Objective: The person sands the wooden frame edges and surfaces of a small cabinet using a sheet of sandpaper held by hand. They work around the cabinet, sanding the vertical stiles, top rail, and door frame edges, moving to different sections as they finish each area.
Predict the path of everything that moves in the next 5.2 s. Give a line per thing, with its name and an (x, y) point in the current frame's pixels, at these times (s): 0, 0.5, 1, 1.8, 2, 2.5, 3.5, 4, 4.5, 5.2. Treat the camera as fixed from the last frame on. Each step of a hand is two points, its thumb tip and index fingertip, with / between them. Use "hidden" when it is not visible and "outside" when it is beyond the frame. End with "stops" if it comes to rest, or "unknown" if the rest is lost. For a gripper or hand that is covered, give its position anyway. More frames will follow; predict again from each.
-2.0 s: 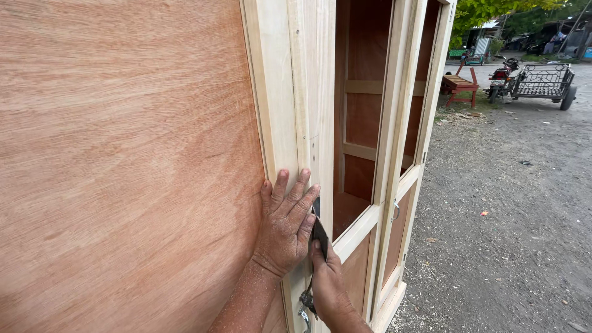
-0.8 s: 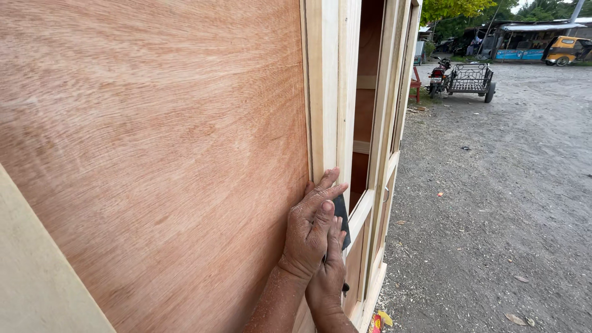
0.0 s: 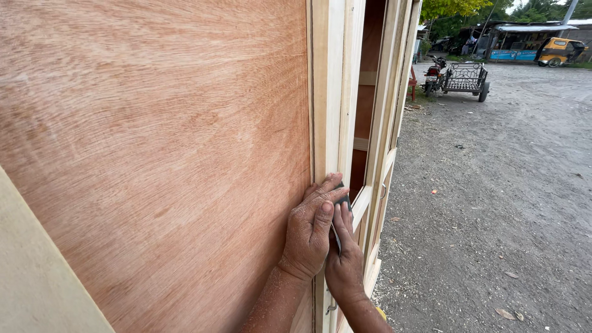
dark gray sandpaper sheet: (342, 203) (350, 183) (355, 158) (350, 197) (351, 172) (352, 169) (357, 126) (353, 159) (345, 209) (341, 258)
left hand: (330, 197)/(346, 187) (326, 204)/(337, 191) (331, 205)/(335, 189) (321, 198)/(311, 169) (321, 200)/(311, 171) (323, 204)/(313, 171) (326, 200)/(319, 170) (324, 211)/(334, 173) (318, 206)/(332, 174) (314, 207)/(329, 180)
right hand: (333, 230)/(340, 204) (339, 208)/(344, 190) (339, 181)/(340, 169) (329, 206)/(331, 192) (332, 187)/(333, 174) (331, 181)/(332, 168) (340, 141)/(340, 130) (338, 183)/(337, 171) (340, 234)/(333, 223) (335, 273)/(323, 262)

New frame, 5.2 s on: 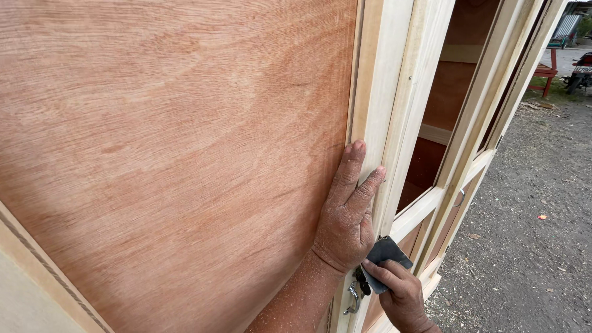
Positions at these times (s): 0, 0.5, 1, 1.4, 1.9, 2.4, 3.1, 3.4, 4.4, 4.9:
dark gray sandpaper sheet: (386, 261) (378, 248) (375, 247) (366, 292) (375, 314) outside (378, 327) (373, 331) (384, 301) (376, 266)
left hand: (359, 196)/(384, 167) (352, 194)/(375, 168) (348, 209)/(366, 184) (355, 213)/(373, 191) (370, 235)/(384, 210) (375, 254)/(388, 229) (375, 259)/(385, 229) (377, 266)/(383, 230) (365, 262)/(372, 227) (366, 261)/(369, 222)
right hand: (375, 275)/(363, 259) (375, 262)/(361, 250) (365, 268)/(359, 255) (362, 288)/(369, 273) (368, 310)/(368, 298) (369, 325)/(364, 318) (369, 318)/(362, 306) (373, 320)/(357, 321) (389, 286)/(372, 278) (371, 278)/(370, 257)

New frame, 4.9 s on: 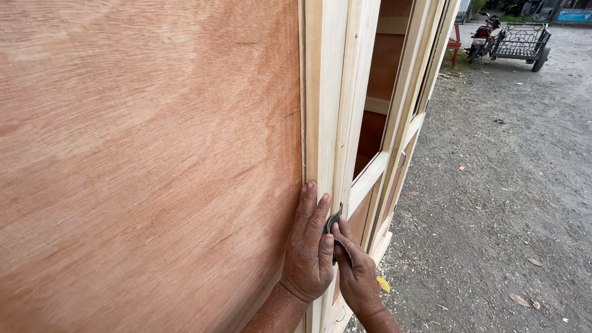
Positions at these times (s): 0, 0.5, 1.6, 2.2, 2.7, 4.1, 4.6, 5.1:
dark gray sandpaper sheet: (337, 233) (343, 183) (336, 93) (333, 111) (325, 146) (297, 254) (305, 278) (311, 286)
left hand: (328, 229)/(326, 192) (315, 203)/(311, 162) (281, 139)/(278, 89) (277, 132)/(269, 84) (274, 140)/(273, 103) (268, 263)/(261, 239) (267, 279)/(262, 254) (282, 278)/(277, 258)
right hand: (334, 245)/(330, 226) (324, 201)/(330, 176) (305, 119)/(308, 82) (297, 139)/(292, 107) (296, 182)/(280, 157) (305, 303)/(286, 283) (308, 312)/(285, 299) (311, 317)/(295, 312)

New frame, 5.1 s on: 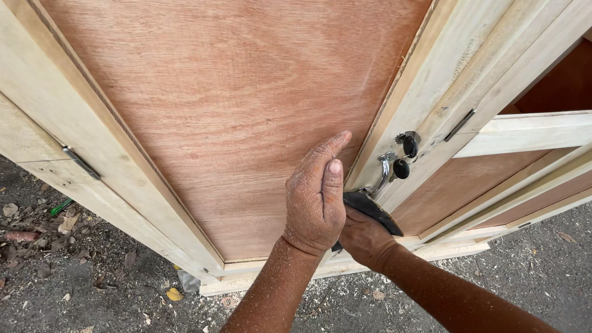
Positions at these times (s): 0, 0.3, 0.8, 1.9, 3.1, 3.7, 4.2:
dark gray sandpaper sheet: (367, 213) (370, 210) (373, 216) (347, 248) (472, 188) (470, 127) (582, 4)
left hand: (337, 157)/(348, 135) (325, 161)/(335, 138) (332, 184)/(343, 164) (300, 238)/(309, 225) (372, 140)/(390, 118) outside outside
right hand: (346, 236)/(335, 221) (354, 233)/(334, 217) (348, 244)/(340, 231) (329, 262)/(315, 249) (434, 205)/(430, 174) (425, 145)/(447, 113) (518, 44)/outside

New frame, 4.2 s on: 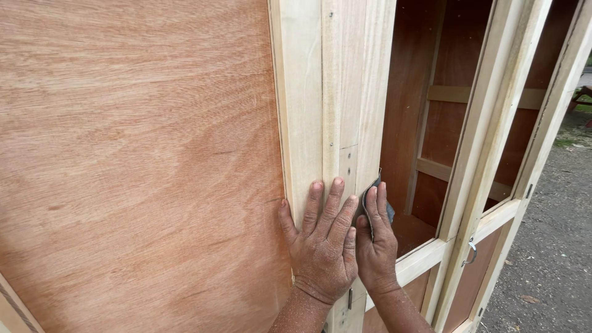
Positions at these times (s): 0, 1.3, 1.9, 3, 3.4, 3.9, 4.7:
dark gray sandpaper sheet: (376, 205) (352, 234) (363, 129) (347, 275) (372, 287) (369, 282) (393, 268)
left hand: (352, 228)/(353, 201) (316, 195)/(317, 160) (336, 135)/(343, 96) (353, 182)/(375, 145) (356, 186)/(375, 155) (372, 189)/(373, 164) (375, 210)/(367, 193)
right hand: (361, 228)/(372, 200) (348, 203)/(327, 200) (368, 92)/(340, 81) (340, 246)/(331, 259) (348, 302)/(334, 281) (352, 301)/(337, 281) (367, 282)/(356, 264)

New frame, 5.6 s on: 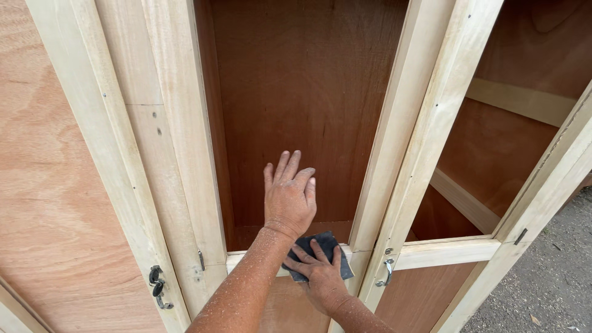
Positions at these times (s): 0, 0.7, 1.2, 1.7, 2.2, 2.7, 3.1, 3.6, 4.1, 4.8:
dark gray sandpaper sheet: (317, 257) (384, 173) (425, 65) (423, 72) outside outside outside outside outside outside
wooden cabinet door with window opening and metal handle: (462, 208) (462, 208) (462, 208) (462, 208) (462, 208) (462, 208) (462, 208) (500, 63) (502, 60) (506, 67)
left hand: (311, 178)/(311, 170) (356, 86)/(381, 91) (418, 99)/(406, 74) (425, 105)/(433, 53) outside outside outside outside outside outside
right hand: (300, 281)/(286, 260) (425, 143)/(409, 145) (491, 64)/(478, 43) outside/(423, 4) (418, 31)/(387, 29) (425, 37)/(390, 43) (435, 35)/(390, 56) (416, 40)/(386, 77) (425, 44)/(389, 67) (460, 42)/(401, 61)

